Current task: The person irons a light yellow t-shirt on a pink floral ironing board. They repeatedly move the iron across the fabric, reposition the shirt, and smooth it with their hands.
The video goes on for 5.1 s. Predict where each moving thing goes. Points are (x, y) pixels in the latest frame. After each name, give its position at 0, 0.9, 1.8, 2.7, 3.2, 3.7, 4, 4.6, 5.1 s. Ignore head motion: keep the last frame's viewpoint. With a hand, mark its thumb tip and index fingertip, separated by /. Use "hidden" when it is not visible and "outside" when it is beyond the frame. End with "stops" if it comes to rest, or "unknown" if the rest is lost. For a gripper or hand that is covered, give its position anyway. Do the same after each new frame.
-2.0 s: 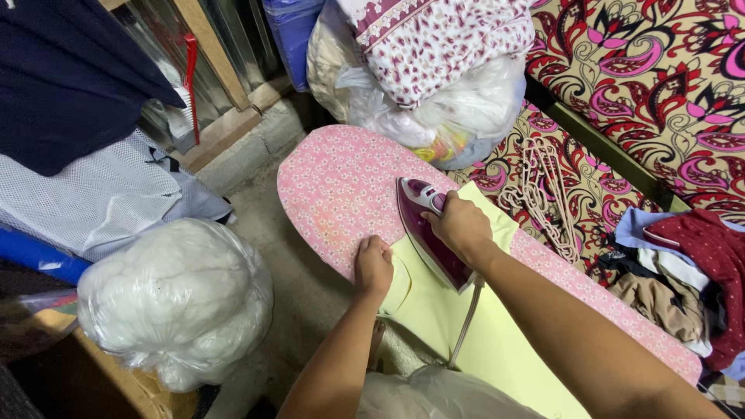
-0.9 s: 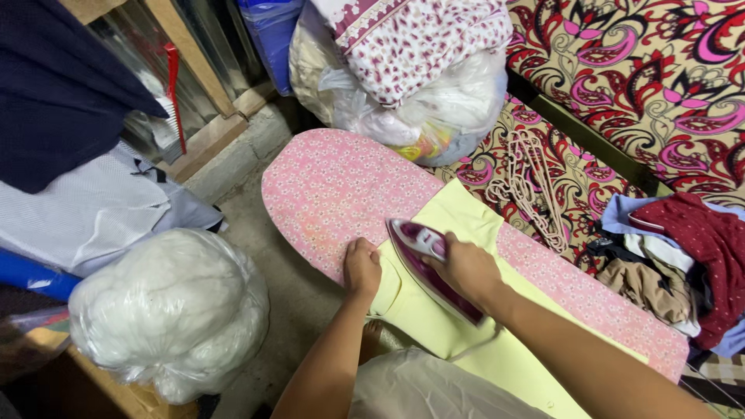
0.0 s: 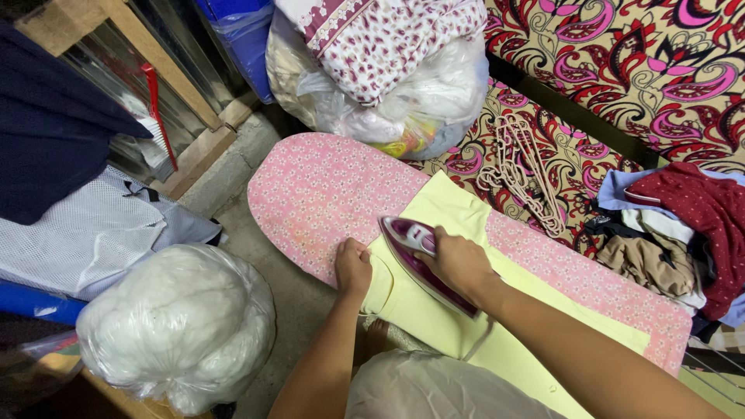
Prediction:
purple and white iron: (430, 264) (536, 327) (496, 313) outside outside outside stops
light yellow t-shirt: (489, 308) (477, 308) (476, 313) (488, 313) (500, 325) (508, 333) (506, 339) (568, 390) (538, 358)
left hand: (366, 251)/(362, 249) (366, 251)/(360, 251) (364, 253)/(359, 254) (366, 256)/(360, 256) (399, 270)/(382, 264) (412, 259)/(402, 254) (443, 258)/(426, 246) (623, 380)/(617, 364) (561, 296)/(558, 270)
right hand: (418, 253)/(438, 239) (524, 325)/(545, 305) (483, 300)/(506, 290) (700, 416)/outside outside (612, 360)/(630, 339) (596, 412)/(591, 397) (645, 372)/(609, 359) (632, 384)/(630, 390)

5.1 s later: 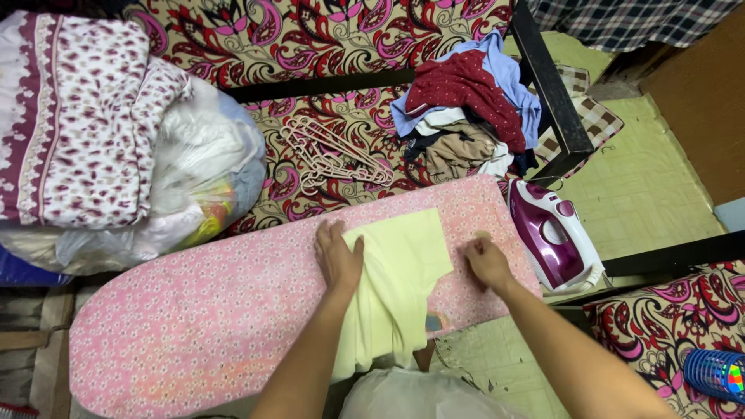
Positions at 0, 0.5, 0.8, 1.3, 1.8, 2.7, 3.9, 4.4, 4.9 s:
purple and white iron: (552, 235) (552, 235) (552, 235) (552, 235) (552, 235) (550, 241) (442, 236) (458, 267) (446, 239)
light yellow t-shirt: (384, 297) (373, 294) (374, 286) (401, 286) (410, 285) (405, 289) (386, 296) (390, 291) (392, 294)
left hand: (363, 239)/(345, 224) (432, 313)/(425, 303) (425, 280)/(424, 271) (436, 215)/(430, 211) (436, 214)/(430, 211) (431, 222)/(426, 214) (380, 232)/(369, 227) stops
right hand: (464, 245)/(471, 248) (450, 271)/(458, 268) (454, 266)/(453, 267) (446, 274)/(450, 268) (459, 264)/(463, 265) (550, 243)/(572, 240) (446, 232)/(466, 226) (462, 264)/(485, 256) (450, 235)/(470, 225)

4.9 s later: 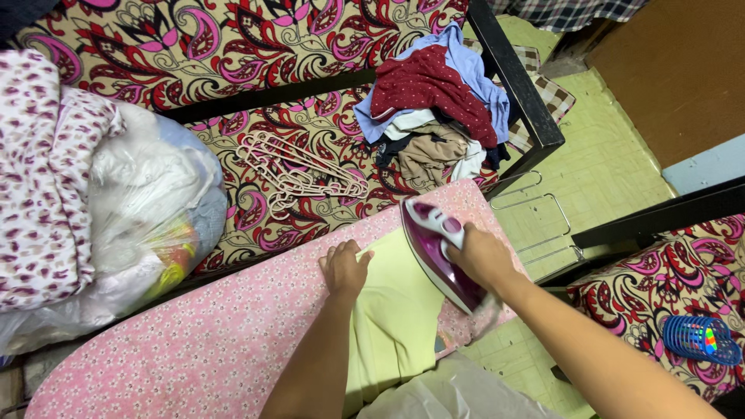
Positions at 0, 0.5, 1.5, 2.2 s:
purple and white iron: (443, 254) (438, 282) (434, 287) (447, 297)
right hand: (448, 250)/(466, 236) (441, 281)/(459, 265) (442, 287)/(455, 266) (452, 297)/(467, 278)

